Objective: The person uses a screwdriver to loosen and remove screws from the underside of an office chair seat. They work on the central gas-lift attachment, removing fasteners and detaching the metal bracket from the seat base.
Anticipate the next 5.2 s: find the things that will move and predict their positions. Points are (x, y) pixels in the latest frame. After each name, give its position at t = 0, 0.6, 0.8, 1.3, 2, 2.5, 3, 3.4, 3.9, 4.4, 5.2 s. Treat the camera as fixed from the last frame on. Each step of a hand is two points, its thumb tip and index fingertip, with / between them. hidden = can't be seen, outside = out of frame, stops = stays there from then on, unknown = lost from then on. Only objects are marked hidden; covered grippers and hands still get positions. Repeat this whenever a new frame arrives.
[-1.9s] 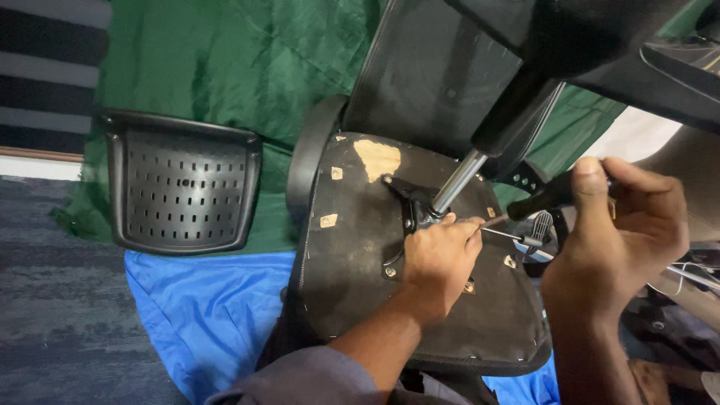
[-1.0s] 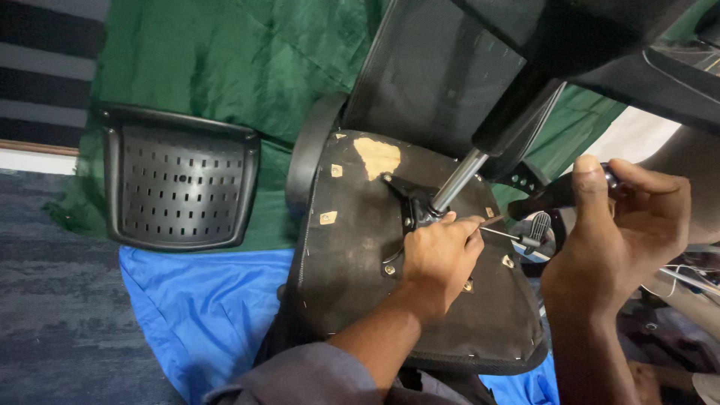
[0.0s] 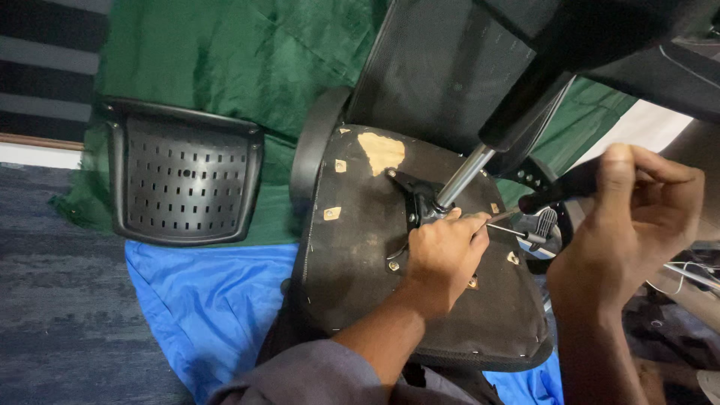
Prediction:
black-handled screwdriver: (554, 191) (554, 190) (552, 194) (552, 193) (551, 193) (558, 195) (562, 195) (570, 195) stops
right hand: (614, 159)/(624, 165) (619, 173)/(629, 169) (607, 157)/(623, 165) (617, 176)/(621, 176) (617, 168)/(624, 173) (625, 159)/(634, 173) (617, 155)/(639, 163) (623, 161)/(638, 170) (618, 158)/(643, 157) (620, 160)/(638, 162) (622, 163)/(641, 166)

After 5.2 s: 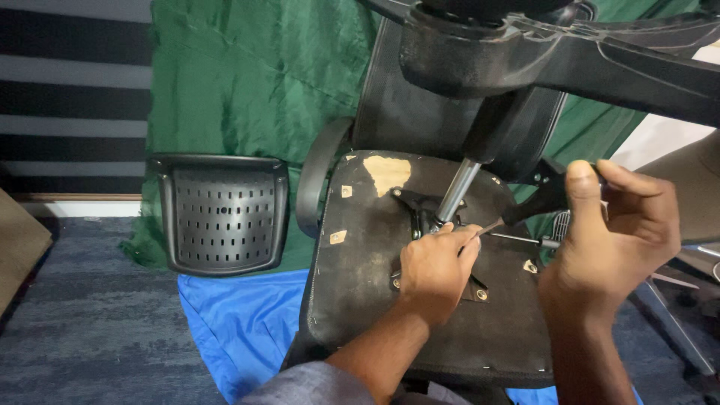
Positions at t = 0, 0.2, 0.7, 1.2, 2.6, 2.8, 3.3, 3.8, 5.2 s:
black-handled screwdriver: (537, 204) (536, 203) (537, 201) (531, 203) (539, 193) (534, 187) (528, 185) (544, 197) (441, 217)
left hand: (478, 240)/(477, 228) (477, 239)/(478, 229) (478, 241)/(476, 228) (475, 239)/(477, 229) (473, 238)/(476, 225) (473, 242)/(476, 234) (477, 239)/(475, 235) (474, 236)/(473, 242) (413, 276)/(412, 266)
right hand: (582, 171)/(600, 172) (593, 163)/(606, 165) (590, 178)/(595, 168) (576, 185)/(587, 177) (503, 201)/(521, 169) (498, 203)/(512, 179) (486, 211)/(495, 193) (509, 189)/(496, 174) (435, 219)/(462, 176)

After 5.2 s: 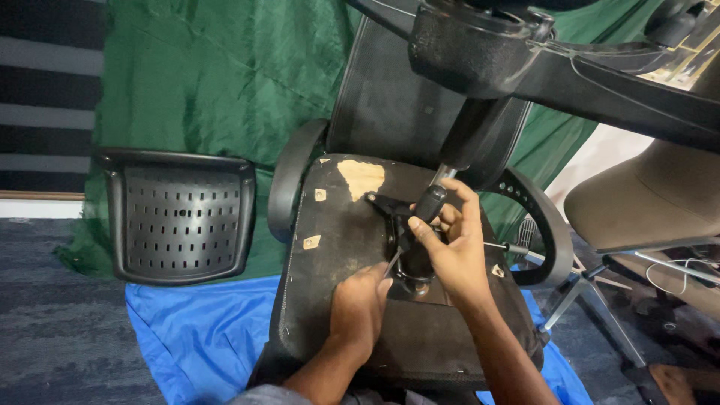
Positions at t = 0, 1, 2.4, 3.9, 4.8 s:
black-handled screwdriver: (419, 223) (412, 227) (421, 222) (412, 235) (403, 240)
left hand: (389, 281)/(387, 271) (384, 287)/(381, 287) (388, 289)/(382, 283) (384, 289)/(381, 287) (382, 294)/(378, 289)
right hand: (412, 224)/(439, 183) (421, 201)/(432, 185) (441, 183)/(432, 183) (437, 207)/(436, 190) (431, 208)/(414, 205)

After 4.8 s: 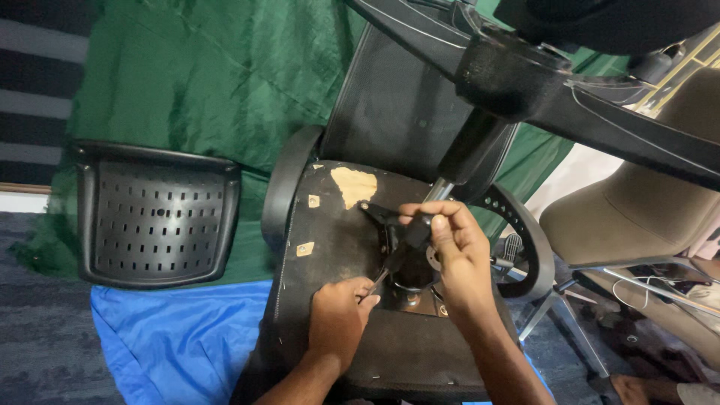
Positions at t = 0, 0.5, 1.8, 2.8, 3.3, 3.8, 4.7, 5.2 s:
right hand: (437, 214)/(420, 210) (432, 218)/(426, 204) (416, 231)/(425, 215) (402, 237)/(409, 212) (400, 240)/(417, 203) (414, 234)/(421, 205) (423, 232)/(427, 201) (425, 228)/(431, 201)

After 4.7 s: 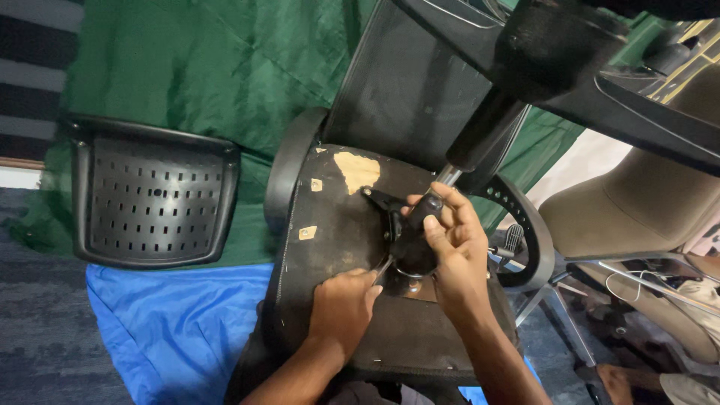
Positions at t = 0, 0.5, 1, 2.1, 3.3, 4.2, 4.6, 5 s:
black-handled screwdriver: (413, 225) (411, 228) (411, 230) (409, 228) (406, 231) (395, 231) (400, 229) (404, 235)
right hand: (427, 220)/(432, 189) (429, 217)/(435, 190) (428, 218)/(432, 194) (427, 202)/(431, 189) (426, 201)/(433, 193) (421, 204)/(405, 196) (414, 201)/(413, 191) (416, 203)/(423, 200)

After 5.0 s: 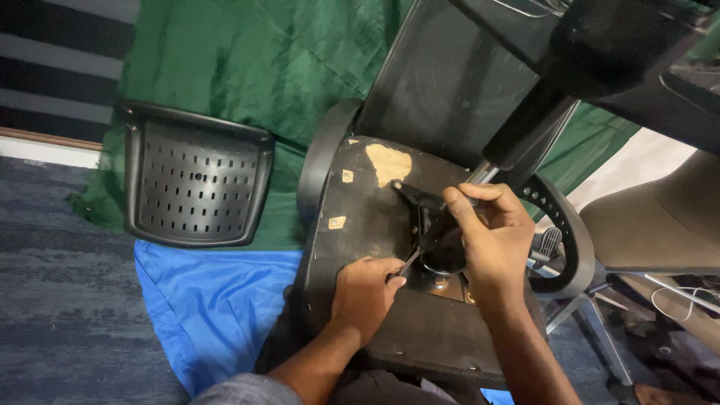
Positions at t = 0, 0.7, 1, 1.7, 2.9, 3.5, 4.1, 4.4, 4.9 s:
black-handled screwdriver: (438, 228) (437, 221) (432, 229) (437, 223) (426, 229) (438, 229) (452, 229) stops
right hand: (452, 197)/(459, 194) (463, 193)/(454, 181) (442, 200)/(448, 192) (451, 200)/(460, 188) (444, 204)/(443, 198) (461, 200)/(455, 201) (475, 201)/(481, 194) stops

